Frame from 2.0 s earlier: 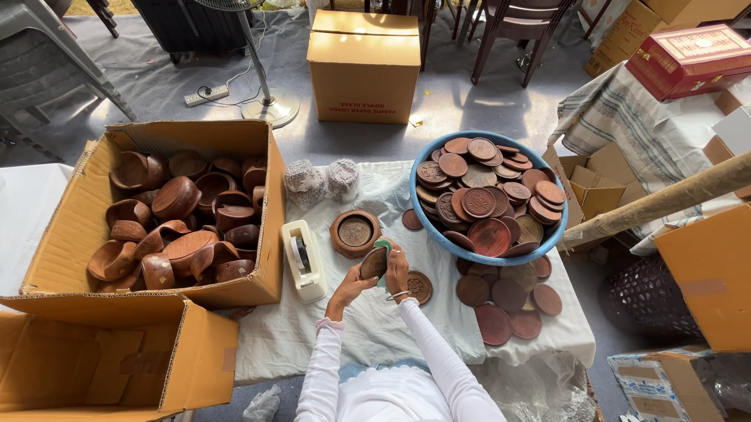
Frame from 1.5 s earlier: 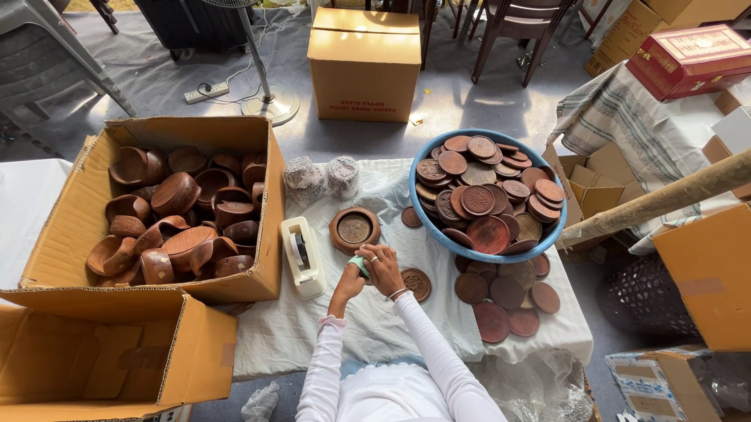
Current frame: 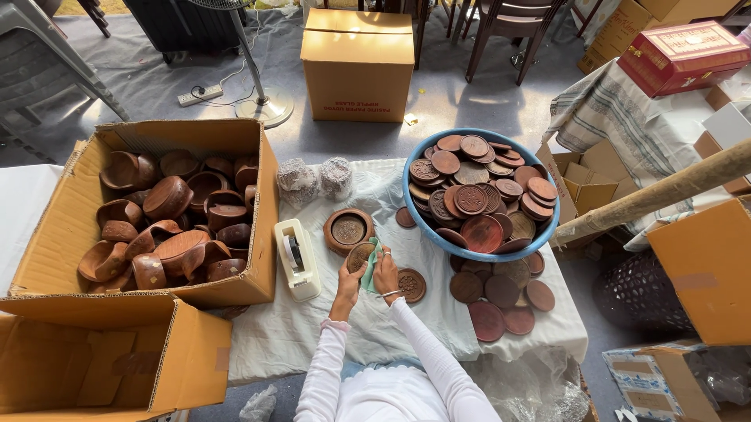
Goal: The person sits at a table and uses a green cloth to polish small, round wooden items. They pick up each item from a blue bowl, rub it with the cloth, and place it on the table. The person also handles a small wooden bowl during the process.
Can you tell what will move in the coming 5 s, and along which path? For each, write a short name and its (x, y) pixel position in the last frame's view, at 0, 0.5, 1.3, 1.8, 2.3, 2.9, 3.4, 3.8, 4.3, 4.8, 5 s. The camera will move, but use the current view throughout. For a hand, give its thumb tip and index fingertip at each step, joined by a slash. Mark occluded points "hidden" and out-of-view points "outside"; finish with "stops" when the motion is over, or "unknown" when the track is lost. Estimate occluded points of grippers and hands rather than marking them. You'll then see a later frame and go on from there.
round wooden coaster: (360, 257) (358, 260) (361, 270) (364, 274) (367, 255) (368, 255) (367, 269) (367, 273) (365, 262) (363, 274) (366, 271)
green cloth: (371, 270) (379, 250) (360, 259) (366, 267) (373, 276) (373, 279) (382, 273) (369, 261) (376, 283) (396, 268) (372, 257)
left hand: (365, 261)/(360, 248) (362, 271)/(362, 251) (369, 272)/(366, 252) (364, 273)/(366, 265) (364, 255)/(363, 253) (365, 253)/(365, 250) (370, 268)/(365, 260) (370, 271)/(366, 258) (361, 257)/(359, 256) (363, 268)/(361, 267) (370, 269)/(368, 261)
right hand: (379, 251)/(380, 243) (354, 264)/(344, 253) (362, 257)/(360, 244) (364, 258)/(359, 251) (390, 251)/(382, 252) (392, 250)/(378, 251) (387, 251)/(384, 248) (371, 252)/(367, 251) (386, 256)/(383, 250) (359, 262)/(354, 254) (376, 247)/(371, 241)

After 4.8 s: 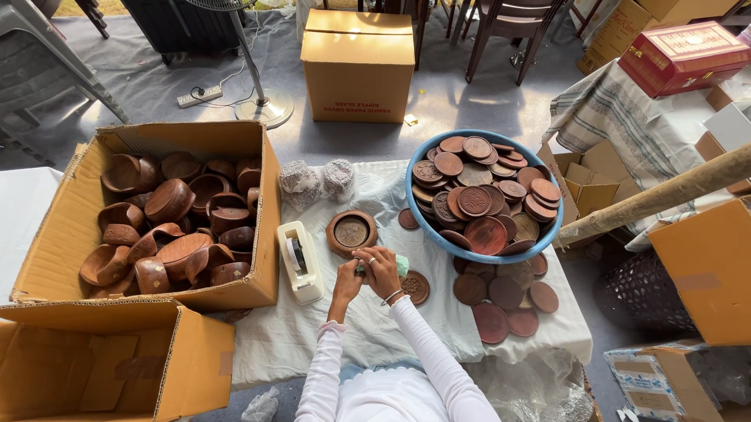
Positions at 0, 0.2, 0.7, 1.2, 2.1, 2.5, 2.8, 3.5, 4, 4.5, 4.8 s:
round wooden coaster: (364, 271) (367, 268) (368, 266) (365, 273) (360, 254) (373, 259) (352, 270) (352, 270) (344, 270) (346, 263) (344, 275)
green cloth: (397, 265) (373, 254) (384, 284) (370, 262) (380, 266) (385, 274) (377, 269) (369, 256) (351, 256) (340, 271) (349, 262)
left hand: (364, 266)/(362, 264) (371, 266)/(368, 259) (371, 264)/(366, 257) (367, 272)/(366, 256) (361, 254)/(355, 256) (348, 257)/(377, 254) (344, 258)/(365, 250) (340, 256)/(367, 254) (332, 257)/(356, 251) (326, 254)/(358, 255) (334, 259)/(354, 255)
right hand: (360, 260)/(354, 251) (377, 244)/(371, 238) (386, 251)/(382, 245) (371, 255)/(367, 243) (375, 260)/(375, 247) (350, 273)/(347, 246) (358, 249)/(366, 230) (363, 248)/(369, 241) (352, 266)/(355, 249) (338, 279)/(337, 265) (347, 262)/(346, 247)

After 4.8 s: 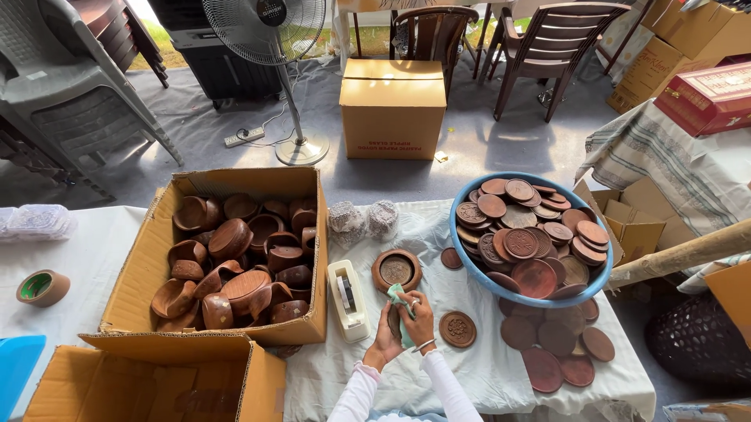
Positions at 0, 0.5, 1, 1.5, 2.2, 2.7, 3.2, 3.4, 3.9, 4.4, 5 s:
round wooden coaster: (394, 319) (392, 306) (398, 310) (414, 311) (405, 310) (406, 318) (420, 306) (411, 312) (417, 303) (403, 305) (404, 303)
green cloth: (401, 306) (403, 320) (404, 304) (400, 321) (393, 319) (409, 308) (395, 300) (414, 286) (390, 301) (401, 304) (413, 297)
left hand: (384, 302)/(403, 297) (376, 297)/(400, 290) (390, 303)/(408, 292) (387, 305)/(412, 292) (381, 307)/(410, 296) (398, 303)/(418, 293) (390, 301)/(412, 290) (401, 297)/(424, 291) (387, 301)/(404, 289) (389, 298)/(410, 290) (387, 299)/(405, 287)
right hand: (399, 306)/(398, 292) (403, 311)/(400, 296) (400, 292)/(396, 282) (400, 323)/(395, 313) (395, 320)/(390, 311) (412, 297)/(407, 284) (396, 308)/(394, 287) (416, 288)/(415, 274) (392, 308)/(386, 290) (406, 298)/(407, 279) (415, 299)/(415, 281)

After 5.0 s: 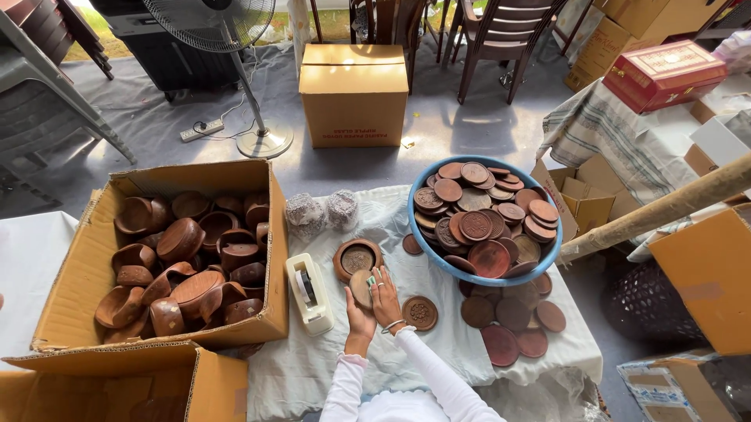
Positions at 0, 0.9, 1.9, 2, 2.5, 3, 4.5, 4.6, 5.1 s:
green cloth: (372, 281) (370, 293) (372, 279) (365, 288) (385, 298) (378, 313) (388, 291) (367, 286) (379, 299)
left hand: (346, 285)/(365, 273) (351, 287)/(362, 273) (378, 294)/(378, 292) (376, 294)/(377, 296) (379, 294)/(376, 283) (369, 292)/(361, 288) (385, 301)/(378, 284) (383, 303)/(377, 287) (373, 292)/(368, 282)
right hand: (373, 283)/(374, 266) (355, 294)/(344, 273) (365, 288)/(353, 283) (368, 286)/(359, 281) (402, 265)/(390, 281) (382, 289)/(385, 284) (388, 269)/(393, 267) (373, 278)/(373, 275) (382, 272)/(378, 285)

